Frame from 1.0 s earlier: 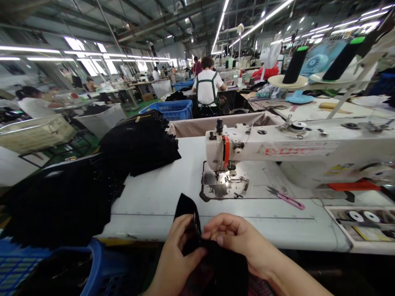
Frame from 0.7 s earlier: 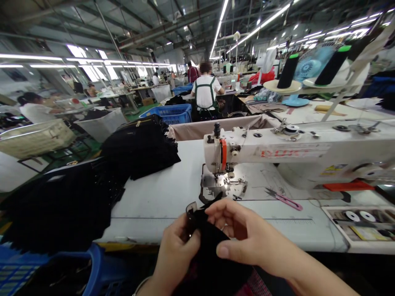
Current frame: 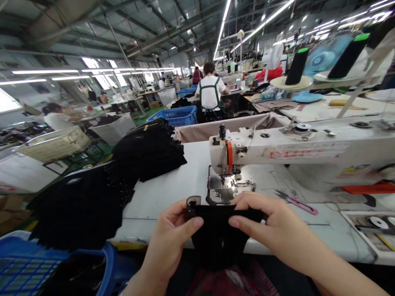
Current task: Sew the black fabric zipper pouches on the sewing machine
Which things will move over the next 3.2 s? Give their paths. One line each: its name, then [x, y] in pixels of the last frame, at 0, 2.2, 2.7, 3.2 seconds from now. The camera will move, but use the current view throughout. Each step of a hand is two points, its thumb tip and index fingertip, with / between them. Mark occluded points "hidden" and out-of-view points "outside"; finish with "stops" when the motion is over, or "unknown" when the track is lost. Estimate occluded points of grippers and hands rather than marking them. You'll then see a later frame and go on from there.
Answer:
black fabric zipper pouch: [219, 234] [196, 210] stops
left hand: [203, 218]/[201, 205] [215, 197]/[222, 196] [217, 196]/[225, 193] [216, 187]/[220, 186]

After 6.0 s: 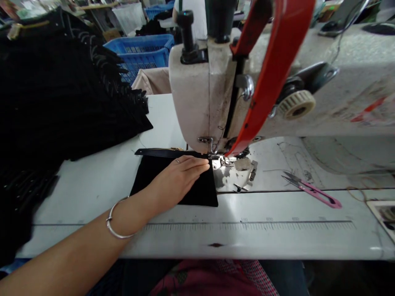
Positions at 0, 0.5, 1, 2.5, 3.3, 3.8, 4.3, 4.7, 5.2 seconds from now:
black fabric zipper pouch: [175, 178] [174, 178] [175, 176] [174, 175] [175, 174] [173, 170] [174, 165] stops
left hand: [199, 176]/[212, 169] [199, 175]/[212, 169] [196, 186]/[209, 176] [197, 194]/[216, 176] [196, 178]/[210, 167] [197, 184]/[215, 176] [205, 192]/[215, 186] stops

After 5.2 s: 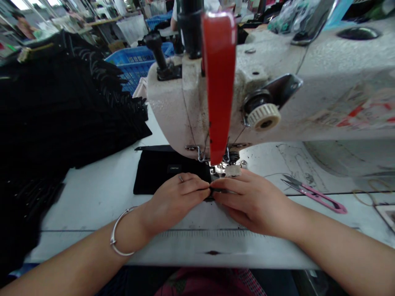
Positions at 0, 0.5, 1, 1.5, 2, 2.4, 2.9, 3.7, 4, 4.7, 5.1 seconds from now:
black fabric zipper pouch: [172, 171] [171, 166] [168, 154] [165, 149] [165, 152] [173, 167] [180, 211] [179, 204] [188, 209] stops
left hand: [204, 198]/[212, 192] [203, 194]/[211, 190] [201, 176]/[208, 175] [198, 164]/[206, 166] [196, 165]/[205, 164] [180, 171]/[192, 169] [185, 183]/[203, 173] [166, 176]/[167, 175] [176, 187]/[167, 183] [193, 270]/[207, 224] [200, 259]/[215, 245]
right hand: [224, 204]/[215, 202] [224, 201]/[212, 197] [222, 191]/[211, 181] [222, 189]/[210, 178] [220, 189]/[209, 177] [218, 190]/[207, 176] [217, 199]/[205, 185] [220, 196]/[204, 181] [220, 190]/[213, 190] [215, 244]/[218, 242] [226, 280]/[217, 274]

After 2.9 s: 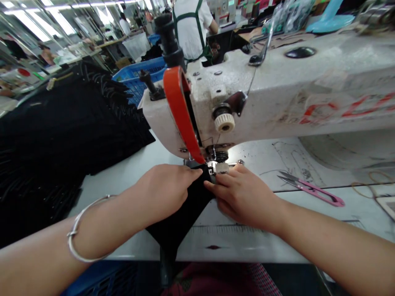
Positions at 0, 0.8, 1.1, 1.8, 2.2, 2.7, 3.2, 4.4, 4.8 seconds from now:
black fabric zipper pouch: [182, 210] [181, 203] [190, 208] [188, 205] [190, 206] [191, 207] [191, 206] [186, 191] [184, 178]
left hand: [186, 184]/[203, 174] [169, 178]/[170, 177] [178, 188]/[170, 184] [195, 262]/[203, 218] [202, 253]/[216, 240] [210, 260]/[224, 252] [213, 257]/[224, 252] [209, 224]/[216, 204] [200, 222]/[210, 217]
right hand: [216, 197]/[205, 185] [220, 195]/[204, 181] [219, 189]/[213, 190] [215, 240]/[219, 238] [225, 271]/[217, 266] [234, 280]/[222, 272] [236, 274]/[225, 266] [221, 250]/[211, 247] [218, 226]/[209, 223]

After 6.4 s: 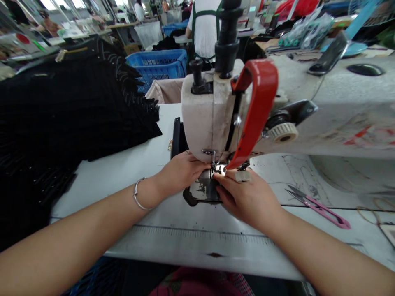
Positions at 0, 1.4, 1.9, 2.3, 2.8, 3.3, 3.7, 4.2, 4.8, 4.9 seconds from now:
black fabric zipper pouch: [181, 143] [178, 194] [177, 172] [179, 159] [179, 167] [177, 168] [177, 167] [178, 159] stops
left hand: [206, 168]/[213, 168] [211, 222]/[220, 204] [208, 193]/[216, 182] [204, 184]/[211, 175] [210, 187]/[214, 183] [211, 188]/[215, 185] [210, 186]/[215, 184] [211, 176]/[215, 177] [210, 173]/[214, 173] [210, 173]/[215, 172]
right hand: [220, 187]/[215, 178] [228, 197]/[217, 194] [228, 191]/[216, 182] [233, 179]/[233, 177] [222, 188]/[218, 182] [221, 188]/[219, 187] [222, 188]/[216, 186] [224, 181]/[217, 177] [224, 178]/[217, 174] [224, 178]/[217, 174]

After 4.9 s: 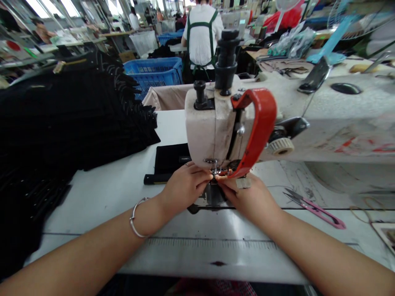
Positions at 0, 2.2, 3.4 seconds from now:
black fabric zipper pouch: [178, 164] [55, 80] [55, 80]
right hand: [225, 182]/[218, 179] [179, 279]/[171, 263] outside

